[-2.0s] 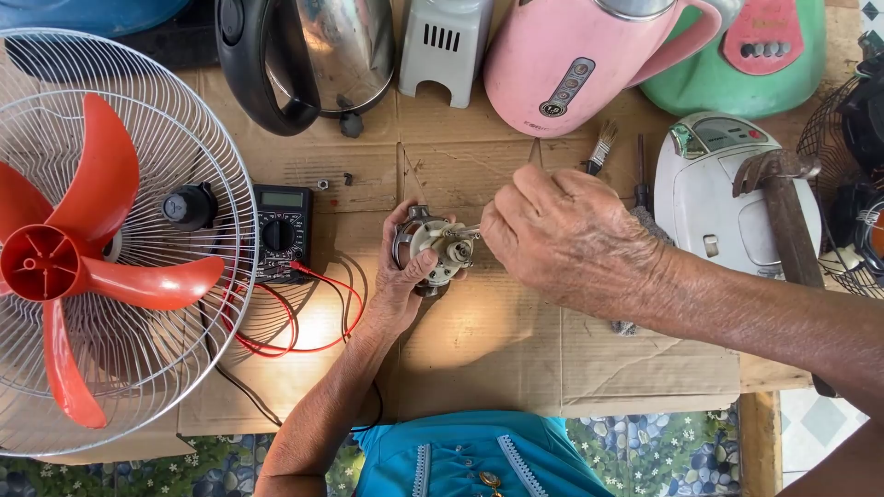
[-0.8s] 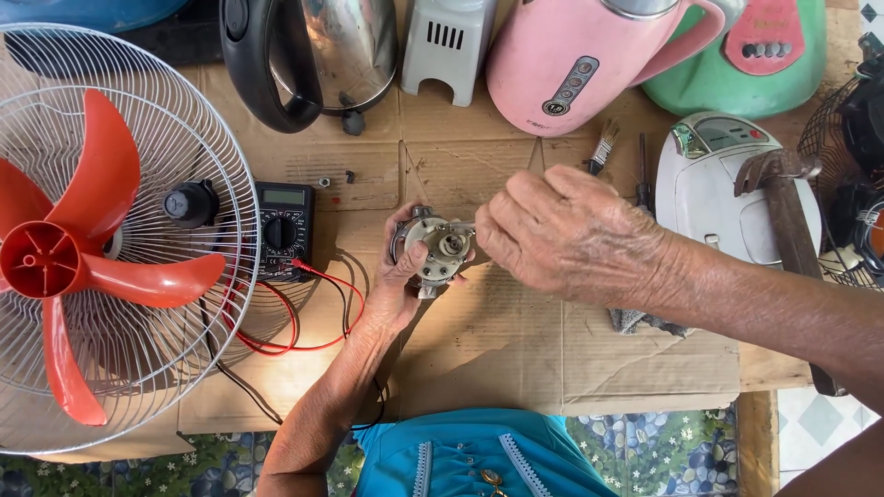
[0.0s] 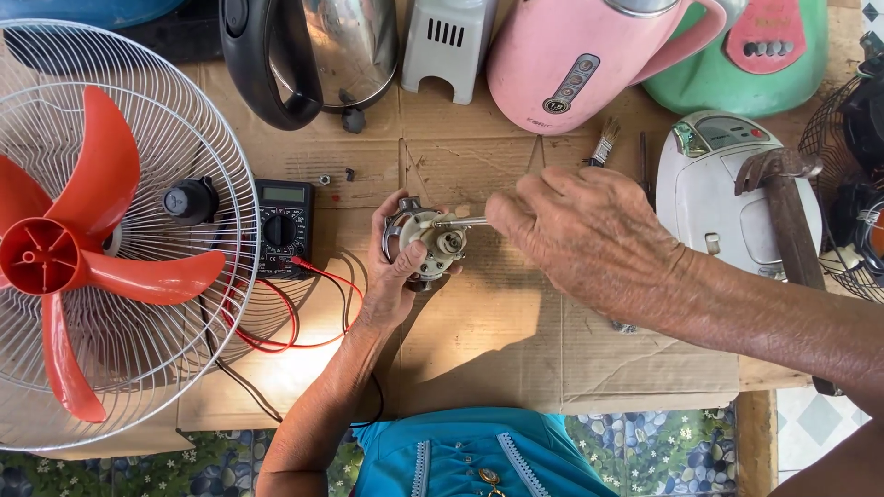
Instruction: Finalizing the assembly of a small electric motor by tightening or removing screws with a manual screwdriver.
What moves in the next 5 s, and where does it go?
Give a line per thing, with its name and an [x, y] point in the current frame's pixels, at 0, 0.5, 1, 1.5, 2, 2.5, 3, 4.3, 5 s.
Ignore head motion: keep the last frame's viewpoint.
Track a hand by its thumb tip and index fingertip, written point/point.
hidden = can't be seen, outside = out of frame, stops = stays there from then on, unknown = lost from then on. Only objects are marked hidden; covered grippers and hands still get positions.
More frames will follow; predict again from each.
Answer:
clear-handled screwdriver: [497, 221] [490, 231] [518, 223] [525, 221] [536, 236] [534, 236] [531, 221] [529, 228] [541, 217]
left hand: [422, 249]/[407, 196] [427, 251]/[414, 200] [443, 260]/[399, 198] [449, 256]/[382, 192] [460, 264]/[378, 192] [436, 249]/[392, 194] [439, 254]/[401, 190] [457, 259]/[387, 195] [437, 252]/[387, 189]
right hand: [546, 198]/[520, 212] [502, 232]/[501, 211] [557, 212]/[550, 224] [531, 206]/[528, 210] [538, 220]/[534, 249] [538, 242]/[539, 223] [560, 222]/[544, 211] [536, 225]/[547, 227] [560, 217]/[544, 232]

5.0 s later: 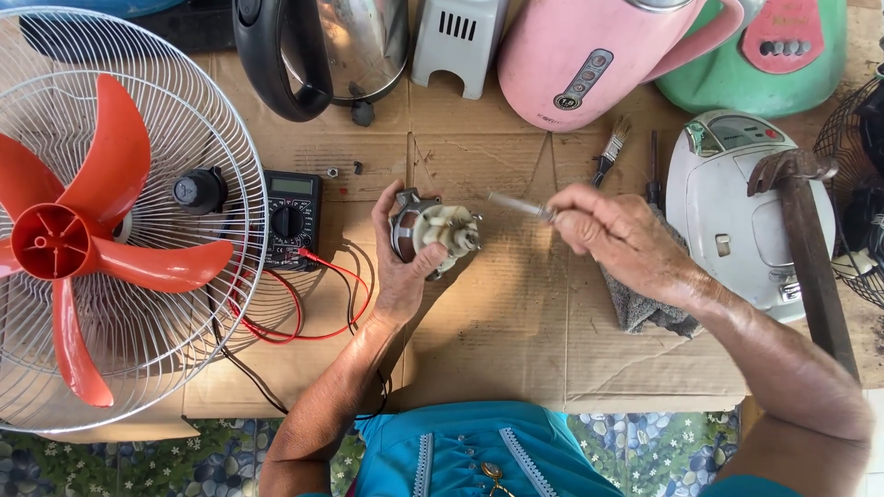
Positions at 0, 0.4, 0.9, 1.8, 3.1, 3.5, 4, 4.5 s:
small motor housing with white gearbox: [432, 232] [435, 231] [444, 245] [472, 261] [478, 267] [463, 243] [447, 244] [433, 230]
clear-handled screwdriver: [550, 214] [535, 193] [490, 234] [501, 230] [480, 214] [519, 185] [554, 240] [544, 250]
left hand: [444, 247]/[395, 183] [396, 224]/[408, 194] [414, 241]/[405, 211] [430, 252]/[422, 245] [459, 236]/[449, 249] [436, 221]/[459, 217] [425, 221]/[436, 223] [423, 229]/[420, 204]
right hand: [569, 214]/[552, 229] [513, 221]/[520, 208] [486, 245]/[483, 247] [491, 239]/[492, 250] [467, 230]/[504, 228] [531, 191]/[523, 181] [583, 262]/[576, 234] [549, 263]/[561, 243]

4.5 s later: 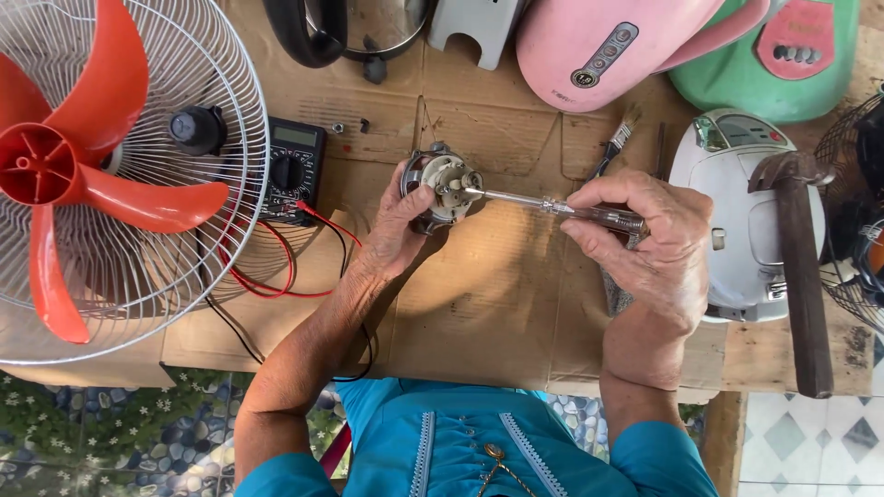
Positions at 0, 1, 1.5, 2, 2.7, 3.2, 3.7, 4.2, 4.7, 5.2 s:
small motor housing with white gearbox: [441, 188] [442, 189] [443, 191] [451, 192] [454, 196] stops
clear-handled screwdriver: [558, 207] [532, 205] [523, 206] [531, 218] [538, 207] [534, 188] [530, 193] [522, 199] stops
left hand: [431, 184]/[430, 160] [442, 191]/[430, 158] [447, 195]/[423, 157] [473, 200]/[433, 153] [470, 209]/[438, 162] [468, 224]/[452, 158] [478, 204]/[446, 162] [475, 200]/[439, 161] [470, 199]/[441, 162] [474, 208]/[440, 160]
right hand: [561, 221]/[576, 200] [531, 210]/[538, 191] [526, 216]/[525, 201] [535, 236]/[534, 215] [547, 220]/[548, 193] [533, 183]/[567, 156] [530, 187]/[566, 143] [520, 201]/[528, 178] [516, 201]/[539, 187] [524, 209]/[531, 181]

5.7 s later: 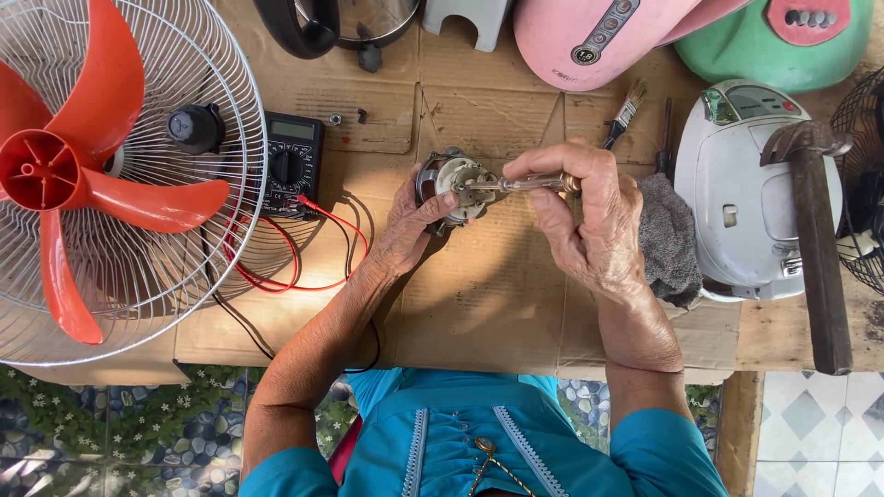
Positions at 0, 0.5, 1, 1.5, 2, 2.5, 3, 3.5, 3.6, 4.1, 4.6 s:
clear-handled screwdriver: [515, 185] [514, 187] [507, 189] [510, 195] [507, 195] [521, 204] [522, 187] [518, 193] stops
left hand: [467, 200]/[431, 152] [474, 197]/[434, 152] [470, 191]/[436, 153] [472, 192]/[449, 155] [468, 192]/[442, 156] [465, 190]/[438, 155] [459, 187]/[430, 154] [475, 197]/[459, 162] [472, 193]/[467, 164] [463, 206]/[443, 152] [460, 216]/[422, 160]
right hand: [531, 187]/[534, 161] [533, 187]/[526, 160] [524, 200]/[514, 167] [519, 205]/[520, 182] [518, 205]/[518, 176] [510, 203]/[531, 194] [527, 188]/[532, 167] [518, 200]/[517, 186] [523, 198]/[519, 179] [520, 195]/[519, 163] [521, 194]/[525, 159]

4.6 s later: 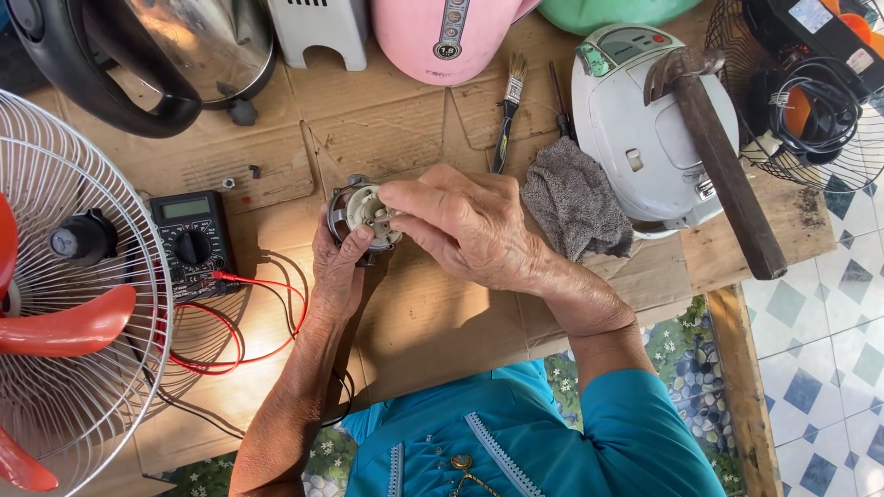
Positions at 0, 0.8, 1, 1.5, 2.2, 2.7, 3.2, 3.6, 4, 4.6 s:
small motor housing with white gearbox: [363, 217] [360, 214] [355, 215] [346, 213] [345, 213] [332, 206] [320, 205] stops
clear-handled screwdriver: [398, 217] [408, 243] [400, 242] [392, 223] [379, 224] [385, 218] [397, 216] stops
left hand: [390, 233]/[334, 191] [360, 237]/[331, 196] [363, 240]/[318, 194] [372, 238]/[306, 196] [366, 219]/[299, 189] [346, 214]/[309, 187] [360, 209]/[301, 185] [360, 217]/[297, 189] [363, 218]/[307, 187] [357, 218]/[300, 189]
right hand: [399, 215]/[382, 186] [395, 259]/[393, 239] [393, 261]/[397, 240] [401, 238]/[388, 224] [395, 235]/[376, 230] [398, 230]/[392, 221] [402, 223]/[403, 207] [414, 212]/[418, 196] [410, 208]/[412, 197] [419, 221]/[425, 202]

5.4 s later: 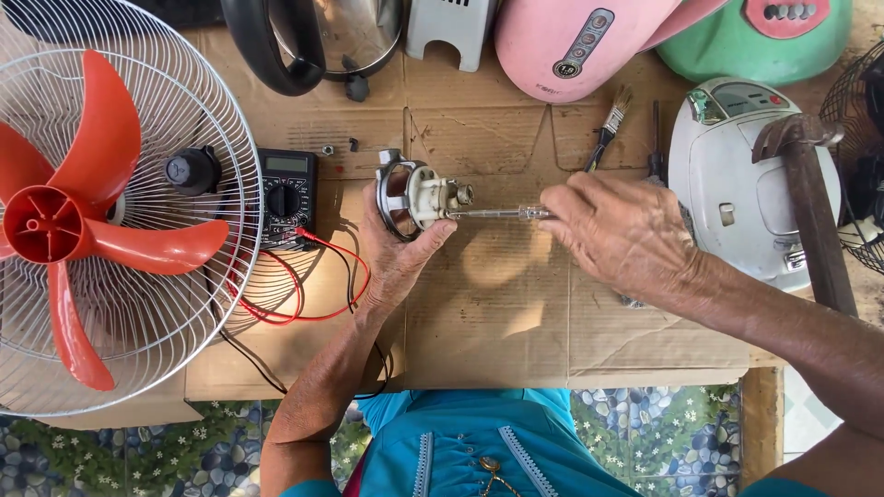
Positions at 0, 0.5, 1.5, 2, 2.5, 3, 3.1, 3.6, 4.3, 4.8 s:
clear-handled screwdriver: [535, 213] [532, 233] [521, 233] [529, 222] [520, 226] [537, 225] [537, 228] [525, 238] [537, 231] [527, 238]
right hand: [543, 218]/[550, 203] [547, 221]/[558, 236] [539, 234]/[533, 219] [540, 230]/[541, 211] [538, 234]/[529, 215] [542, 214]/[540, 223] [549, 248]/[543, 221] [536, 253]/[532, 229] [534, 233]/[542, 225] [542, 240]/[529, 223]

